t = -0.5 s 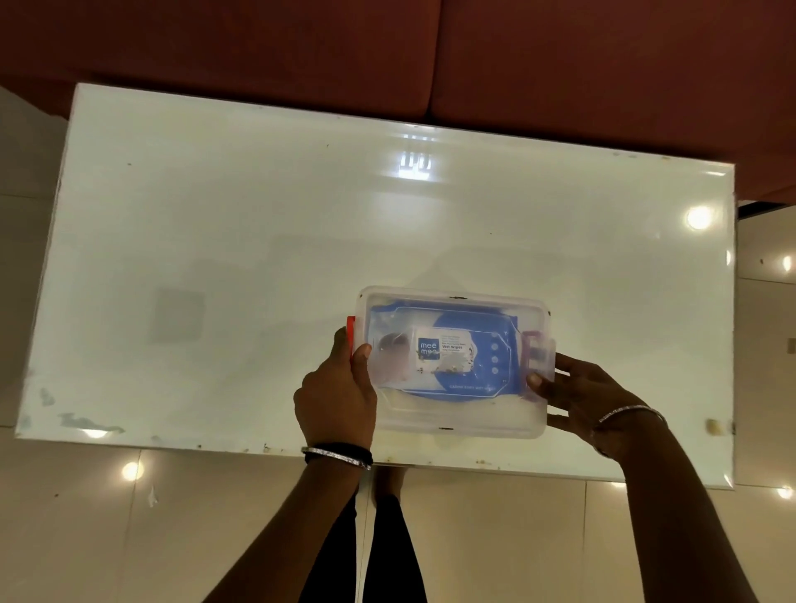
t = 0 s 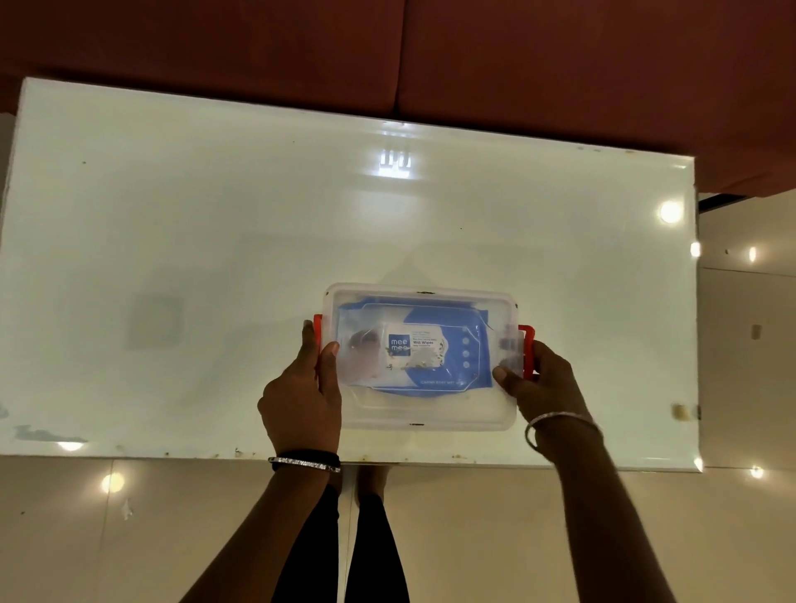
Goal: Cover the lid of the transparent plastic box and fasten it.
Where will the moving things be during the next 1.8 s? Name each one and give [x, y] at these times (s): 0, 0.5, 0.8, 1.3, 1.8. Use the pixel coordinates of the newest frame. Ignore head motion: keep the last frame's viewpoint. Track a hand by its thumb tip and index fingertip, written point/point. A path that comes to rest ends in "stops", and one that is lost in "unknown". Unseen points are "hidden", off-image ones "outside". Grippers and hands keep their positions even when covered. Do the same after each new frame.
transparent lidded plastic box with red latches and wipes inside: [420, 357] [418, 356] [389, 318] [379, 270] [380, 270]
left hand: [332, 347]/[312, 323] [328, 345]/[312, 320] [292, 302]/[274, 282] [288, 249]/[272, 227] [285, 260]/[263, 224]
right hand: [494, 372]/[507, 349] [507, 366]/[523, 332] [480, 329]/[494, 298] [471, 284]/[486, 253] [469, 282]/[488, 248]

